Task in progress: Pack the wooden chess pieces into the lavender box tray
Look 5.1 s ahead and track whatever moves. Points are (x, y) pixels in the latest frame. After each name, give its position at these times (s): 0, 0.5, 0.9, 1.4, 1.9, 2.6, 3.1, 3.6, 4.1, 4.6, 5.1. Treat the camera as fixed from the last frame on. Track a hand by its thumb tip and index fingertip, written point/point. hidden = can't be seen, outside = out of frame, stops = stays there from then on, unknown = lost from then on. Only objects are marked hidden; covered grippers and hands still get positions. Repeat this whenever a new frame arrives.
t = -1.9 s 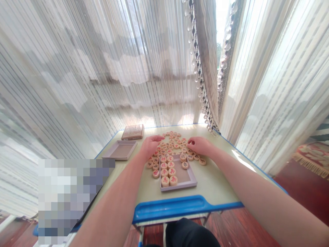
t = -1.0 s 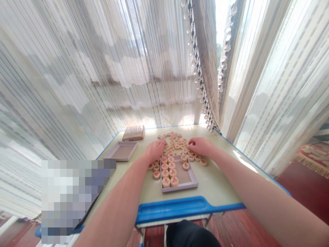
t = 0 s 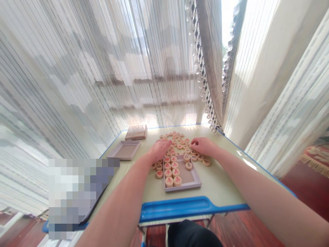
round wooden chess piece: hidden hidden (172, 151) (173, 150) (171, 142) (176, 144) (176, 145) (177, 145) (178, 143) (185, 156) (187, 165)
left hand: (171, 141)/(174, 147) (171, 149)/(174, 149) (170, 152)/(173, 150) (171, 153)/(172, 150) (173, 145)/(171, 142) (178, 146)/(175, 143) (177, 146)/(175, 144) (177, 147)/(175, 144) (178, 148)/(176, 145) (163, 145)/(167, 142) (158, 145)/(164, 142)
right hand: (191, 146)/(192, 146) (191, 146)/(192, 146) (191, 146)/(191, 146) (191, 146)/(192, 146) (186, 142)/(185, 140) (179, 147)/(177, 144) (179, 147)/(178, 143) (179, 147)/(178, 140) (180, 148)/(178, 140) (190, 159)/(184, 156) (192, 167)/(186, 168)

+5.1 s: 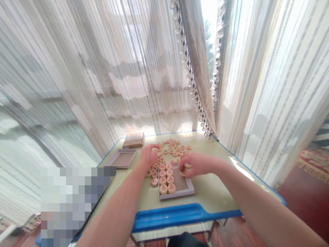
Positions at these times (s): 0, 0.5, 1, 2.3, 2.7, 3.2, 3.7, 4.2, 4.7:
left hand: (155, 152)/(161, 149) (155, 152)/(161, 150) (156, 150)/(160, 150) (159, 156)/(161, 151) (165, 158)/(162, 152) (151, 145)/(157, 145) (158, 154)/(163, 151) stops
right hand: (187, 174)/(181, 175) (185, 174)/(180, 172) (184, 174)/(180, 172) (187, 143)/(189, 147) (187, 143)/(188, 147) (188, 142)/(190, 148) (193, 142)/(195, 142) (189, 146)/(189, 147) (190, 147)/(190, 146)

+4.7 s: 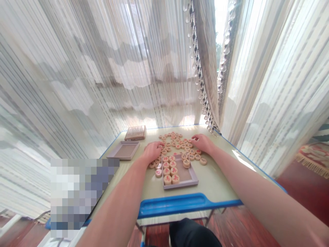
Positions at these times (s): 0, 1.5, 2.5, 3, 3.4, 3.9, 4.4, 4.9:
round wooden chess piece: (197, 157) (197, 157) (197, 157) (197, 157) (198, 155) (197, 154) (187, 170) (186, 173)
left hand: (161, 147)/(164, 146) (164, 146)/(163, 145) (166, 146)/(165, 148) (168, 146)/(166, 148) (167, 151)/(167, 146) (166, 150)/(167, 146) stops
right hand: (192, 140)/(192, 139) (191, 140)/(191, 139) (193, 157)/(193, 155) (192, 147)/(192, 148) (200, 157)/(198, 155) (197, 157)/(196, 154) (189, 176)/(187, 170) (188, 179)/(185, 172)

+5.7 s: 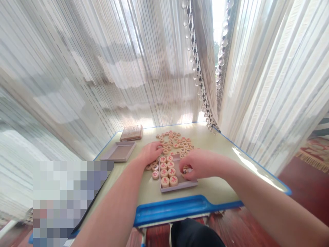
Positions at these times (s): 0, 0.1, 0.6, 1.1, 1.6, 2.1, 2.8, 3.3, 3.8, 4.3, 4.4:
right hand: (188, 176)/(183, 175) (189, 175)/(184, 174) (191, 174)/(187, 173) (188, 142)/(190, 144) (193, 137)/(193, 138) (192, 138)/(193, 140) (191, 143)/(188, 143) (188, 143)/(192, 143) (192, 143)/(195, 143) (195, 140)/(195, 138) (193, 141)/(195, 140)

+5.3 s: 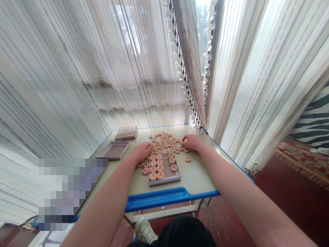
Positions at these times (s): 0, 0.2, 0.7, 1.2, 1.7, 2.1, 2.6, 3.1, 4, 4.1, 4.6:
round wooden chess piece: hidden hidden hidden hidden (183, 143) (174, 145) (173, 161) (174, 165) stops
left hand: (153, 145)/(153, 149) (150, 142)/(149, 148) (138, 142)/(143, 146) (139, 143)/(143, 147) (142, 141)/(143, 147) (152, 138)/(153, 144) (155, 147)/(154, 151) stops
right hand: (182, 143)/(183, 141) (182, 143)/(183, 141) (182, 144)/(184, 142) (182, 141)/(183, 138) (182, 143)/(182, 141) (173, 147)/(171, 144) (173, 165)/(170, 161) (175, 170)/(173, 167) stops

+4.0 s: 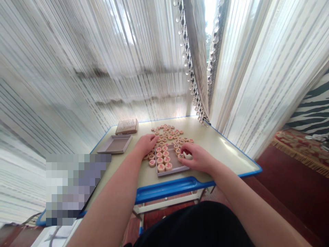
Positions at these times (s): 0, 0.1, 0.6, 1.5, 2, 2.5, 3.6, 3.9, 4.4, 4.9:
left hand: (158, 137)/(157, 142) (158, 137)/(157, 142) (158, 137)/(157, 141) (159, 135)/(158, 135) (164, 137)/(164, 138) (162, 135)/(161, 138) (164, 136)/(165, 137) stops
right hand: (182, 159)/(183, 156) (182, 159)/(182, 156) (182, 160)/(182, 158) (177, 141)/(175, 142) (170, 136)/(171, 136) (171, 134)/(172, 135) (175, 134)/(175, 131) stops

